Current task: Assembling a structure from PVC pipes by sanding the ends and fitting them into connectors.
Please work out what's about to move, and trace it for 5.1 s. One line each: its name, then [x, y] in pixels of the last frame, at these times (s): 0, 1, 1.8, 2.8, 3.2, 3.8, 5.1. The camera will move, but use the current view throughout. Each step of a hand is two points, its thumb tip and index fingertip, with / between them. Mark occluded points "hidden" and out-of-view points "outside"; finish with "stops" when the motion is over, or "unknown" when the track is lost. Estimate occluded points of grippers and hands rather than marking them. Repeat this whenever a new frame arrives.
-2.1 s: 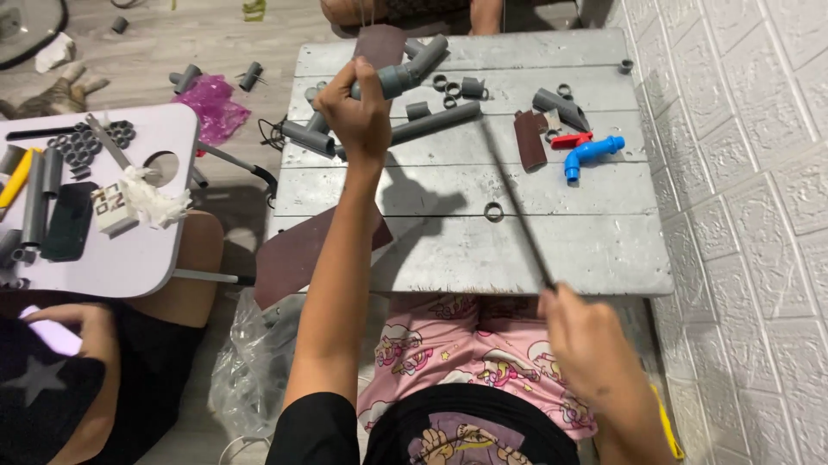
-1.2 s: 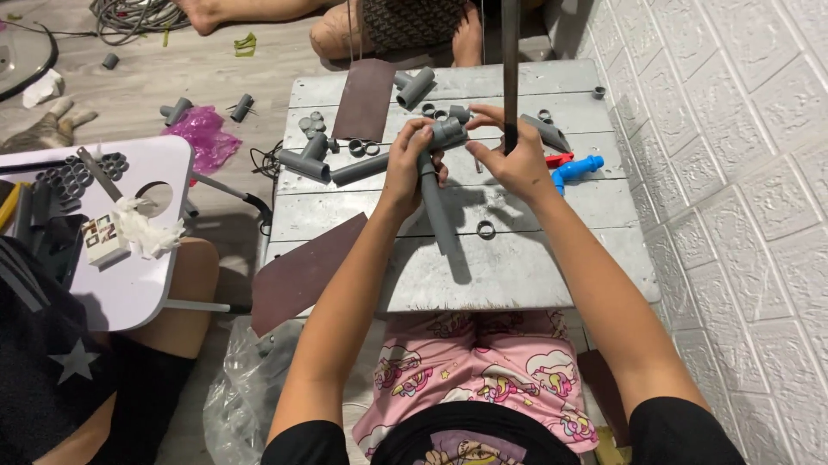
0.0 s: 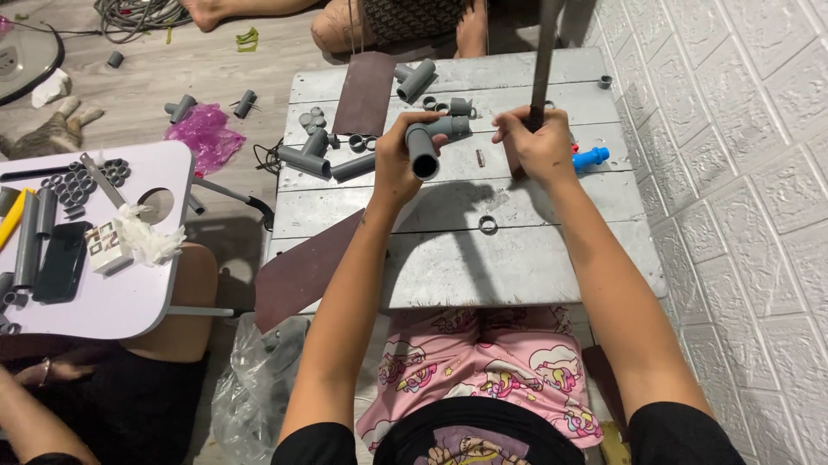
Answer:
grey bent PVC pipe assembly: [422, 139] [383, 115] [369, 105] [358, 97] [349, 99] [354, 90] [346, 98]
hacksaw blade with black handle: [543, 62] [431, 142] [422, 156] [434, 177] [433, 172] stops
left hand: [451, 133]/[442, 115] [400, 118]/[389, 102] [388, 99]/[387, 104] [374, 81]/[380, 100] [358, 79]/[364, 97] [364, 76]/[371, 95] [368, 82]/[358, 102]
right hand: [499, 118]/[491, 115] [439, 212]/[446, 219] [440, 216]/[436, 219] [453, 226]/[452, 236] [465, 224]/[462, 210] [465, 224]/[459, 206] [462, 228]/[457, 217]

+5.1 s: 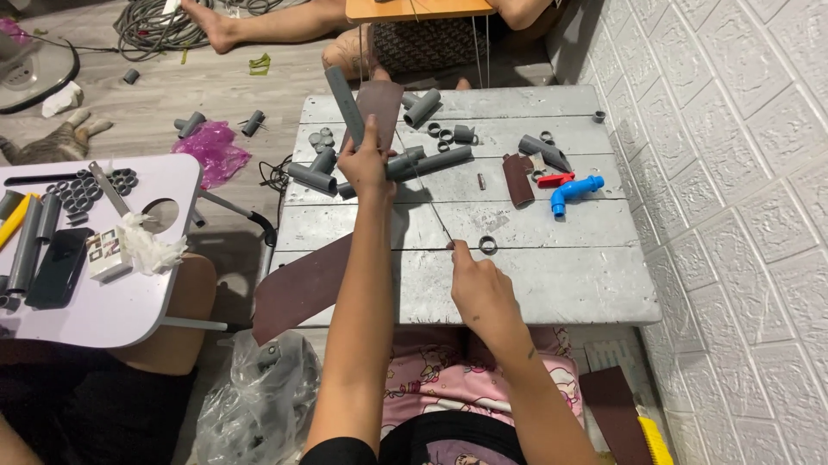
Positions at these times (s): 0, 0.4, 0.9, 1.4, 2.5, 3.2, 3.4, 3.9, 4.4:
grey bent PVC pipe assembly: [357, 132] [391, 132] [372, 127] [390, 130] [399, 133] [403, 145] [382, 136] [375, 143] [365, 142]
hacksaw blade with black handle: [431, 204] [444, 196] [438, 206] [444, 198] [452, 204] [447, 198] [444, 210] [436, 208] [431, 213]
left hand: [379, 119]/[367, 136] [401, 119]/[392, 134] [396, 117]/[396, 133] [408, 118]/[407, 136] [412, 122]/[415, 129] [412, 122]/[410, 158] [394, 118]/[396, 155] [386, 126]/[388, 161] [372, 119]/[381, 157]

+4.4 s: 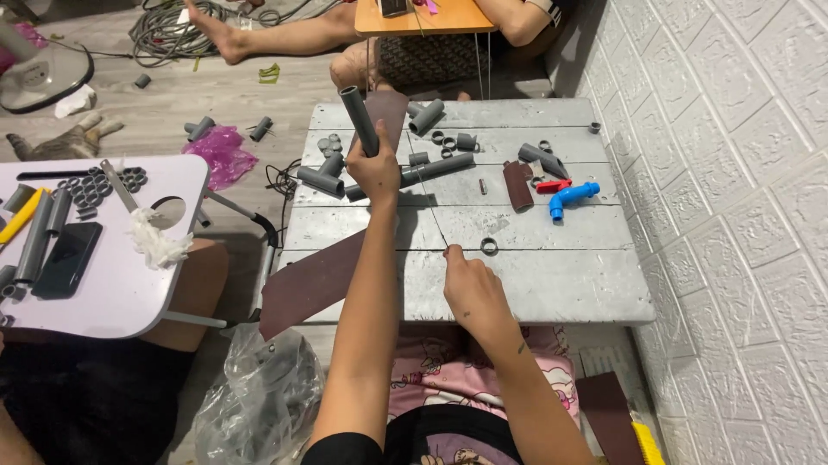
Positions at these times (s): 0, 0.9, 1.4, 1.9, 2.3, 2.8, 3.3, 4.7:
grey bent PVC pipe assembly: [369, 142] [381, 148] [381, 139] [369, 140] [372, 139] [358, 140] [343, 141] [376, 140]
hacksaw blade with black handle: [431, 211] [436, 216] [434, 191] [430, 212] [432, 209] [426, 192] [420, 214] [429, 200]
left hand: [375, 121]/[383, 157] [392, 123]/[392, 157] [393, 119]/[396, 153] [377, 120]/[383, 153] [384, 121]/[391, 146] [366, 121]/[375, 146] [356, 120]/[366, 146] [384, 123]/[392, 144]
right hand: [462, 267]/[454, 261] [460, 267]/[450, 260] [456, 242]/[447, 242] [455, 260]/[447, 256] [449, 251]/[445, 254] [458, 253]/[454, 247] [450, 259]/[447, 254] [449, 249]/[447, 236]

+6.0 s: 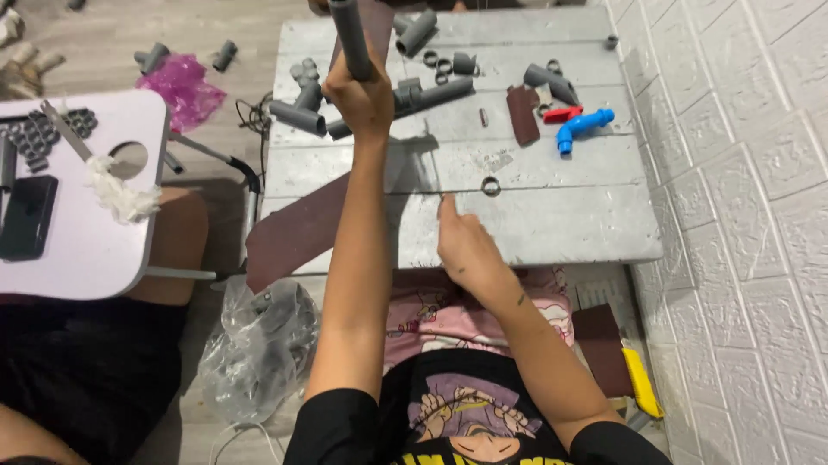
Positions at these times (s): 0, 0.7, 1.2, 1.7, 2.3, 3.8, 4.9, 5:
grey bent PVC pipe assembly: [361, 67] [351, 77] [363, 83] [424, 89] [416, 87] [404, 83] [389, 65] [389, 65]
hacksaw blade with black handle: [431, 165] [420, 124] [520, 158] [533, 116] stops
brown sandpaper sheet: [300, 230] [300, 230] [300, 230] [300, 230] [300, 230] [300, 230] [324, 214] [323, 210]
small grey PVC ring: hidden hidden hidden [464, 120] [466, 118] [480, 132] [489, 160] [500, 183]
left hand: [366, 41]/[374, 82] [360, 49]/[374, 86] [376, 54]/[384, 89] [442, 70]/[436, 88] [435, 64]/[433, 90] [417, 65]/[407, 89] [319, 181]/[300, 192] [322, 216]/[306, 215]
right hand: [456, 233]/[448, 216] [443, 179]/[445, 175] [547, 185]/[550, 186] [462, 134]/[456, 108] [467, 131]/[460, 107] [482, 135]/[478, 124] [487, 176]/[489, 137] [496, 205]/[500, 161]

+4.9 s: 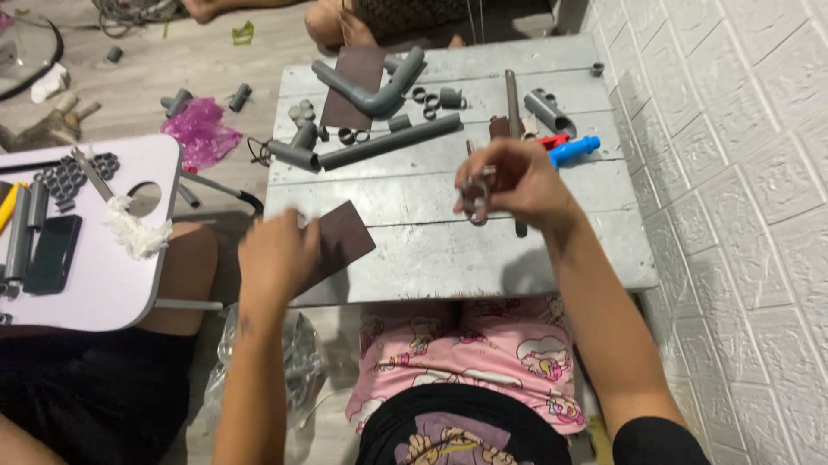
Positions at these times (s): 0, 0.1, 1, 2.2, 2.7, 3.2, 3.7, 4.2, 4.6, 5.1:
brown sandpaper sheet: [323, 248] [322, 245] [401, 249] [409, 238] [414, 238] [412, 246] [415, 249] [415, 238] stops
small grey PVC ring: [474, 195] [484, 218] [436, 230] [442, 235] [452, 239] [456, 228] [462, 209] [472, 268] [465, 318] [454, 307]
left hand: [316, 218]/[300, 229] [320, 251]/[305, 250] [385, 253]/[382, 276] [371, 237]/[364, 216] [443, 264]/[428, 235] [435, 266]/[420, 235] [430, 271]/[415, 239] [412, 271]/[418, 270] [439, 340]/[433, 295] [458, 320]/[447, 288]
right hand: [473, 209]/[472, 173] [481, 238]/[483, 197] [440, 241]/[432, 220] [457, 242]/[439, 228] [458, 247]/[451, 236] [455, 242]/[448, 223] [460, 225]/[456, 203] [475, 283]/[484, 258] [473, 339]/[483, 296] [465, 325]/[467, 287]

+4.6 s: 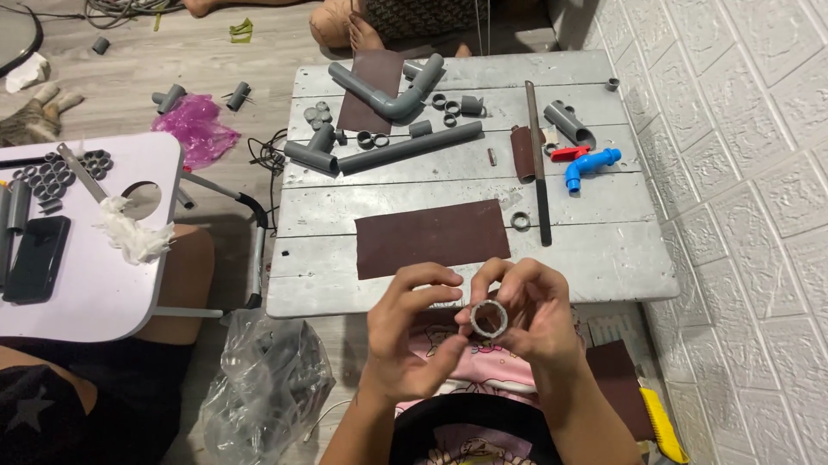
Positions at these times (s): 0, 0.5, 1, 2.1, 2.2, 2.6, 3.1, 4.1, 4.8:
small grey PVC ring: [488, 319] [473, 307] [475, 279] [473, 282] [472, 279] [483, 247] [478, 241] [484, 236] [484, 230]
left hand: [461, 341]/[457, 296] [478, 321]/[468, 288] [470, 289]/[472, 281] [460, 282]/[460, 264] [462, 281]/[464, 266] [436, 259]/[445, 253] [442, 259]/[414, 237] stops
right hand: [496, 340]/[506, 298] [481, 325]/[485, 287] [473, 295]/[478, 269] [474, 294]/[477, 276] [475, 292]/[478, 274] [480, 260]/[479, 241] [474, 247]/[466, 241] [479, 241]/[465, 234] [488, 244]/[464, 231]

